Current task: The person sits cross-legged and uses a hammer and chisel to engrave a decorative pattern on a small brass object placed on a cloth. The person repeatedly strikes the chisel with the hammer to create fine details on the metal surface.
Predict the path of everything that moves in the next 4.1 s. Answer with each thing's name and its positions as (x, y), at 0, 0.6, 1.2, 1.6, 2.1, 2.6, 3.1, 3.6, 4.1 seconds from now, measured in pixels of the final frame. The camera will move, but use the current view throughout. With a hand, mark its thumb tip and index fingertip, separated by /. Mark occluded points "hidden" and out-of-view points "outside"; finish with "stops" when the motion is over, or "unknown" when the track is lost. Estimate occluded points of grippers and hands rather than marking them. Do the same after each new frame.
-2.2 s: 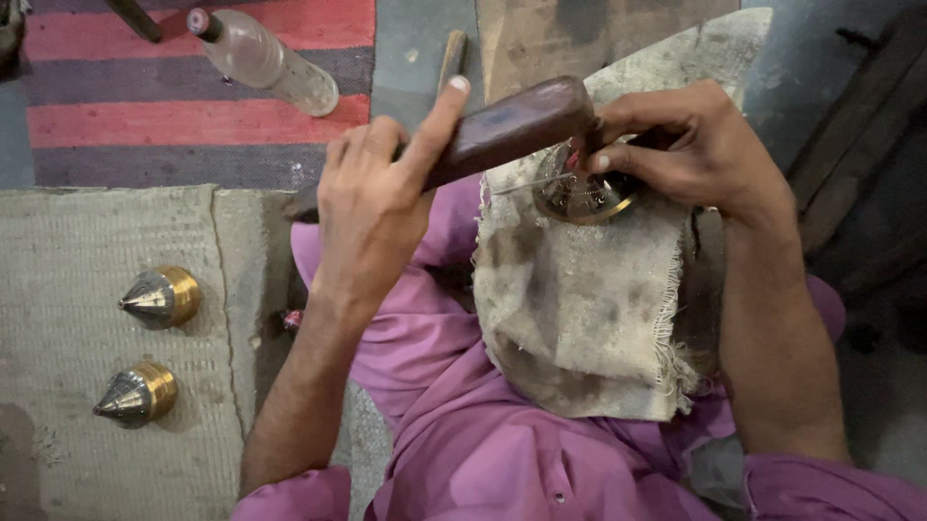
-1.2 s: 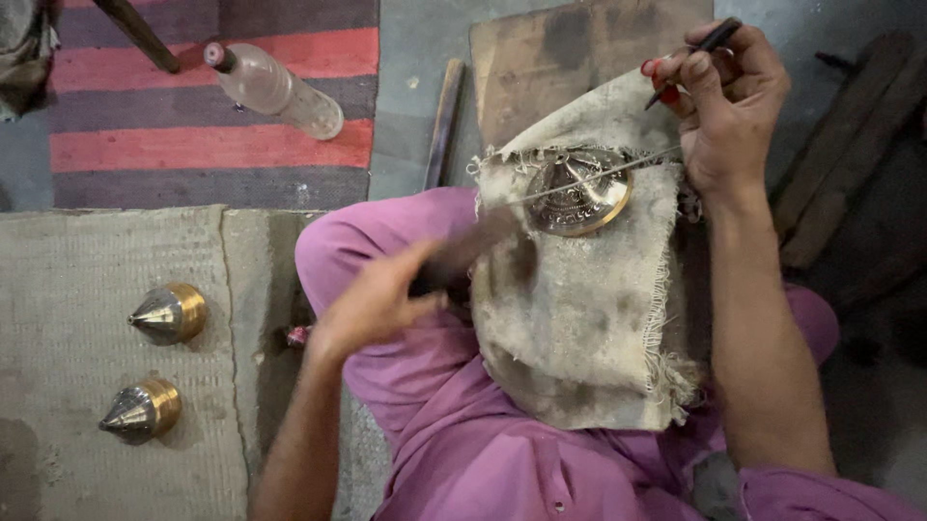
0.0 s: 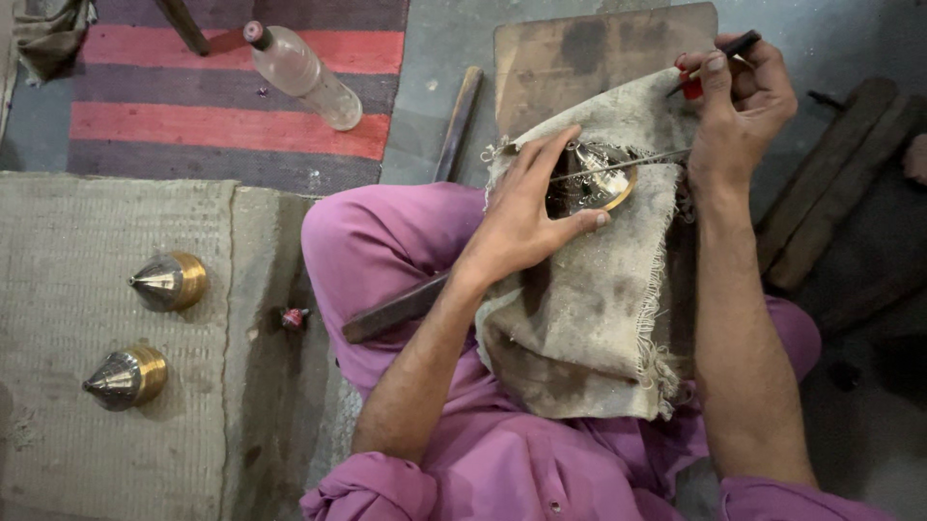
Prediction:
small dark metal chisel: (716, 62) (705, 64) (697, 65) (685, 64) (674, 67) (689, 138) (666, 157) (660, 121) (671, 141)
engraved brass cone: (594, 179) (592, 179) (588, 179) (585, 178) (575, 177) (572, 179) (565, 179) (560, 175) (570, 177)
left hand: (605, 225)/(574, 125) (605, 228)/(571, 130) (613, 215)/(564, 134) (620, 213)/(558, 136) (598, 218)/(553, 133) (594, 217)/(548, 134) (583, 219)/(536, 142) (557, 216)/(545, 135) (554, 219)/(549, 138)
right hand: (712, 3)/outside (700, 12)/(705, 3) (692, 14)/(696, 2) (681, 10)/(684, 0) (668, 15)/(672, 9) (679, 126)/(660, 129) (641, 141)/(627, 138) (632, 87)/(622, 86) (641, 109)/(627, 105)

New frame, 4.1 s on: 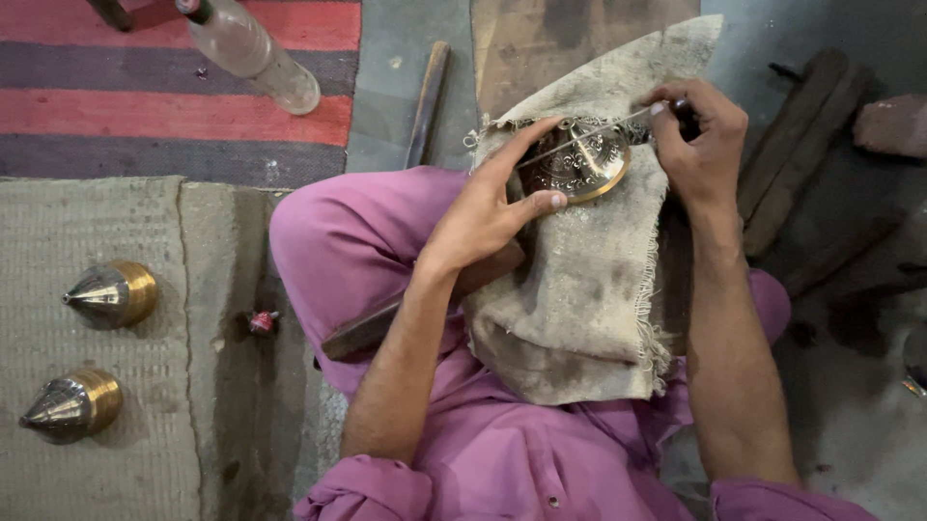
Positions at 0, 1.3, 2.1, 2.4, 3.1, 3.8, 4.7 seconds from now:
dark wooden mallet bar: (391, 316) (392, 216) (381, 193) (375, 163) (361, 125) (382, 122) (407, 117)
small dark metal chisel: (684, 119) (545, 111) (527, 119) (528, 124) (529, 123) (532, 124) (545, 125)
left hand: (566, 206)/(556, 119) (427, 256)/(409, 208) (416, 232)/(391, 177) (410, 204)/(381, 145) (410, 171)/(360, 74) (408, 170)/(389, 77) (419, 171)/(412, 77)
right hand: (651, 85)/(638, 81) (536, 129)/(528, 99) (523, 128)/(519, 102) (522, 129)/(519, 107) (524, 129)/(523, 105) (532, 130)/(525, 104) (544, 136)/(537, 112)

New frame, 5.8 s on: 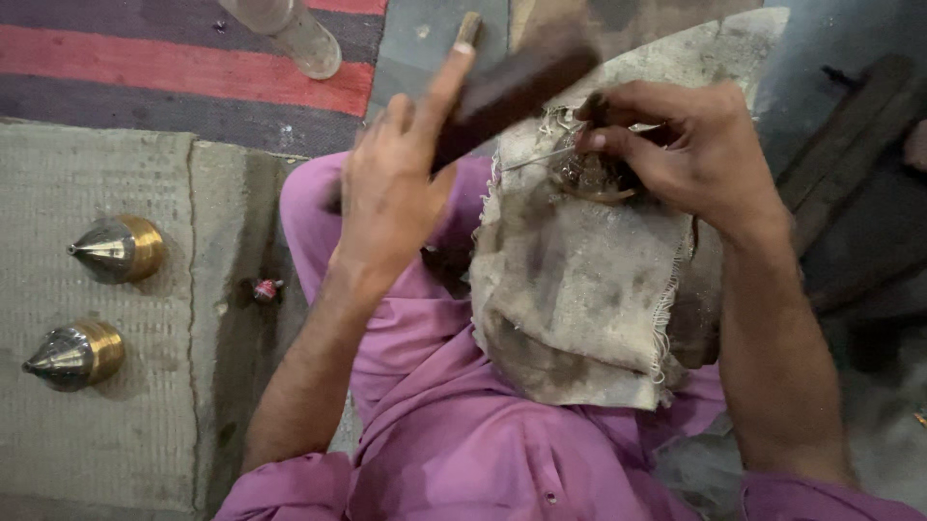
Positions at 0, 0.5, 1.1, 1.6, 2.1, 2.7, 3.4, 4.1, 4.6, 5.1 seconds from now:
dark wooden mallet bar: (466, 123) (482, 107) (489, 119) (493, 95) (509, 123) (517, 100) (510, 92) (521, 79) (496, 118) (464, 260)
small dark metal chisel: (597, 120) (607, 120) (615, 117) (621, 115) (627, 116) (636, 112) (643, 111) (648, 106) (704, 68) (748, 28)
left hand: (459, 153)/(464, 59) (466, 159)/(473, 61) (464, 141)/(494, 58) (474, 135)/(504, 51) (483, 142)/(516, 53) (492, 139)/(523, 40) (487, 121)/(540, 39) (491, 119)/(545, 31) (480, 160)/(500, 67) (546, 221)/(517, 135)
right hand: (594, 136)/(591, 113) (604, 139)/(599, 115) (611, 135)/(608, 114) (620, 135)/(616, 111) (630, 133)/(626, 101) (637, 134)/(631, 113) (642, 136)/(630, 113) (647, 133)/(636, 117) (692, 74)/(685, 64) (756, 14)/(747, 3)

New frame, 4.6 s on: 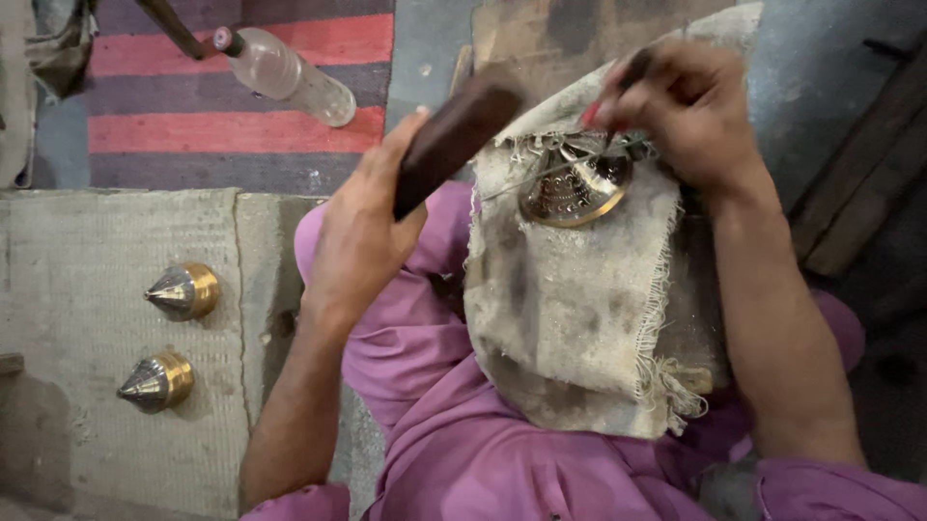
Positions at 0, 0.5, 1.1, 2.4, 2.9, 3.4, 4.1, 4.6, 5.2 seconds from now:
dark wooden mallet bar: (432, 162) (413, 301) (357, 328) (360, 265) (347, 215) (325, 195) (350, 191) (357, 189) (374, 190)
small dark metal chisel: (626, 90) (665, 43) (639, 119) (476, 156) (464, 160) (480, 158) (490, 167) (497, 161) (504, 160)
left hand: (422, 204)/(417, 118) (491, 257)/(455, 176) (557, 246)/(532, 117) (385, 295)/(370, 252) (387, 243)/(355, 180) (352, 200)/(345, 130) (379, 201)/(360, 135) (381, 199)/(361, 127) (394, 216)/(372, 134)
right hand: (614, 98)/(607, 88) (665, 29)/(663, 16) (629, 134)/(620, 95) (470, 168)/(465, 143) (457, 171)/(449, 144) (476, 171)/(473, 142) (492, 172)/(478, 149) (499, 177)/(491, 149) (508, 172)/(501, 140)

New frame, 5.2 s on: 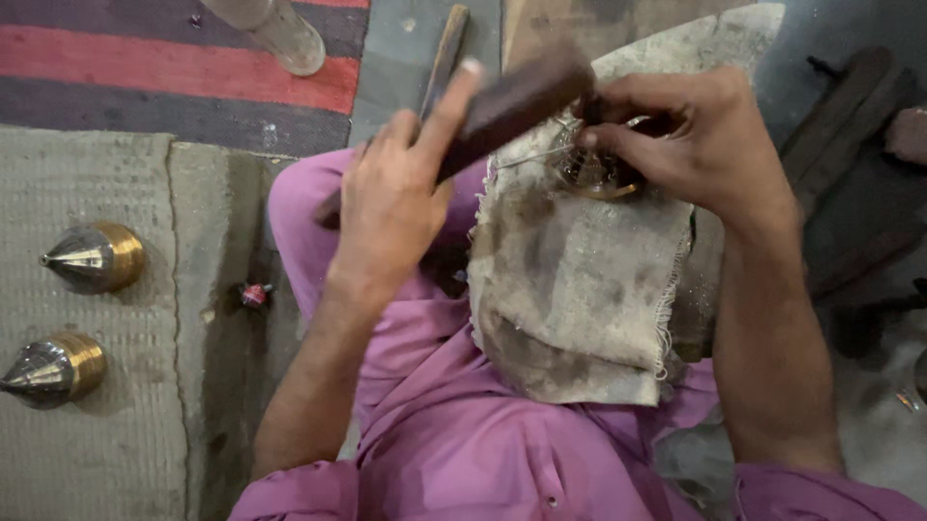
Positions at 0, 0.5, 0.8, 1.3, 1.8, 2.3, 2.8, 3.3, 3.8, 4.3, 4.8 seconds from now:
dark wooden mallet bar: (466, 133) (462, 135) (464, 125) (457, 119) (456, 106) (466, 133) (468, 131) (464, 126) (463, 117) (466, 105) (449, 119)
small dark metal chisel: (591, 117) (600, 115) (602, 113) (610, 113) (616, 111) (622, 109) (627, 107) (633, 103) (642, 100) (646, 100) (737, 66)
left hand: (444, 170)/(464, 69) (440, 167)/(469, 74) (462, 144)/(476, 55) (452, 156)/(484, 60) (464, 149)/(496, 56) (478, 155)/(511, 64) (474, 152)/(513, 52) (471, 150)/(515, 49) (477, 143)/(522, 45) (495, 127)/(544, 25) (464, 163)/(498, 63)
right hand: (592, 130)/(593, 95) (598, 137)/(597, 100) (600, 135)/(598, 105) (611, 134)/(607, 107) (618, 136)/(612, 107) (624, 130)/(617, 97) (628, 131)/(619, 101) (632, 129)/(624, 104) (639, 129)/(630, 109) (646, 124)/(633, 102) (709, 56)/(709, 51)

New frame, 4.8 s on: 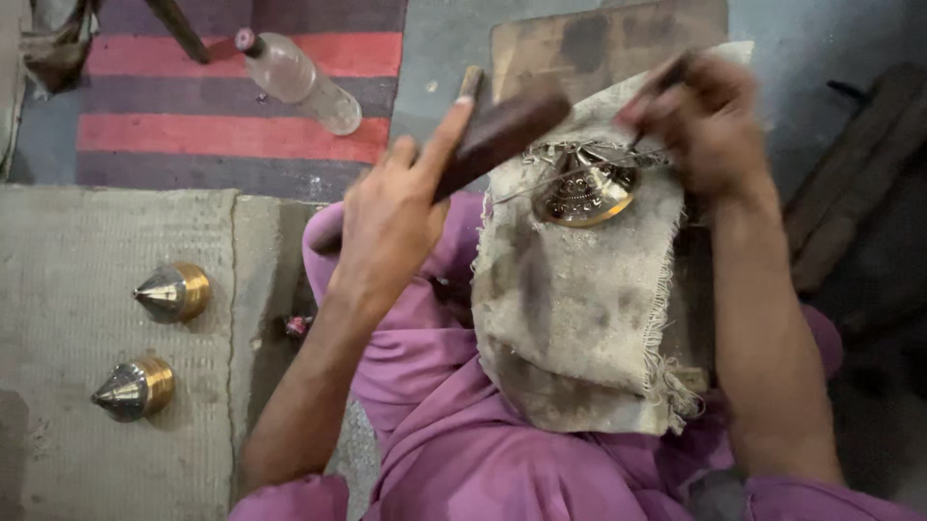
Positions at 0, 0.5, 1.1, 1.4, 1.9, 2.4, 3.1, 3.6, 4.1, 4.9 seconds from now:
dark wooden mallet bar: (456, 164) (446, 329) (440, 383) (440, 383) (440, 383) (440, 383) (424, 351) (404, 307) (422, 195) (456, 153)
small dark metal chisel: (659, 98) (772, 190) (760, 213) (754, 224) (744, 242) (612, 142) (606, 144) (481, 147) (468, 146) (466, 147)
engraved brass cone: (585, 187) (585, 187) (589, 181) (580, 181) (564, 196) stops
left hand: (437, 198)/(454, 113) (471, 377)/(467, 312) (616, 233)/(579, 196) (594, 225)/(572, 201) (499, 263)/(479, 199) (487, 210)/(475, 188) (396, 340)/(389, 303) (361, 306)/(354, 255) (386, 219)/(371, 185) (375, 162)/(361, 87)
right hand: (630, 92)/(633, 87) (806, 111)/(799, 142) (710, 129)/(681, 130) (698, 145)/(675, 138) (729, 225)/(719, 209) (617, 149)/(608, 132) (585, 160)/(588, 126) (478, 164)/(476, 133) (462, 167)/(462, 125) (461, 163)/(457, 134)

